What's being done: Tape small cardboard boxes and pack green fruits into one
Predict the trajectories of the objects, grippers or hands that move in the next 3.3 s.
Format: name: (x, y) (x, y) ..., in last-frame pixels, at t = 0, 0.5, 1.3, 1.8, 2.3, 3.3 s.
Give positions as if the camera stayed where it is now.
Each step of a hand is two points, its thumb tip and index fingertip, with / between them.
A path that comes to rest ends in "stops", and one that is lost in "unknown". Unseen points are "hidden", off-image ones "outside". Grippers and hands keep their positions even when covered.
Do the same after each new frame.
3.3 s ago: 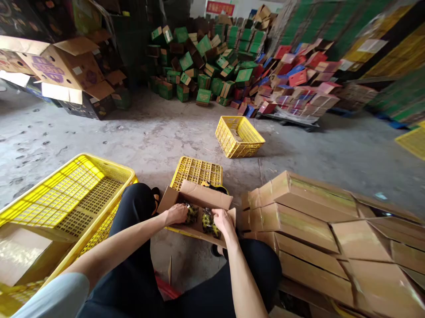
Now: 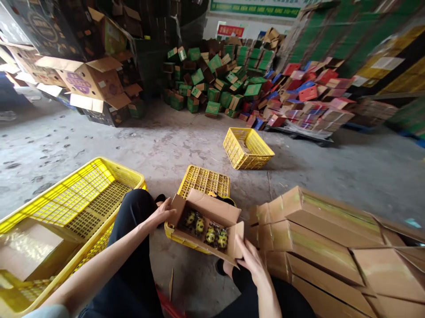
small open cardboard box of green fruits: (205, 227) (204, 218) stops
left hand: (177, 207)/(173, 197) (179, 196)/(178, 197) (171, 187)/(180, 195) (175, 189)/(182, 196) (177, 189)/(182, 197) (183, 208)/(182, 200)
right hand: (238, 235)/(234, 235) (236, 228)/(234, 230) (242, 225)/(234, 227) (241, 223)/(233, 226) (239, 223)/(230, 226) (226, 228)/(230, 223)

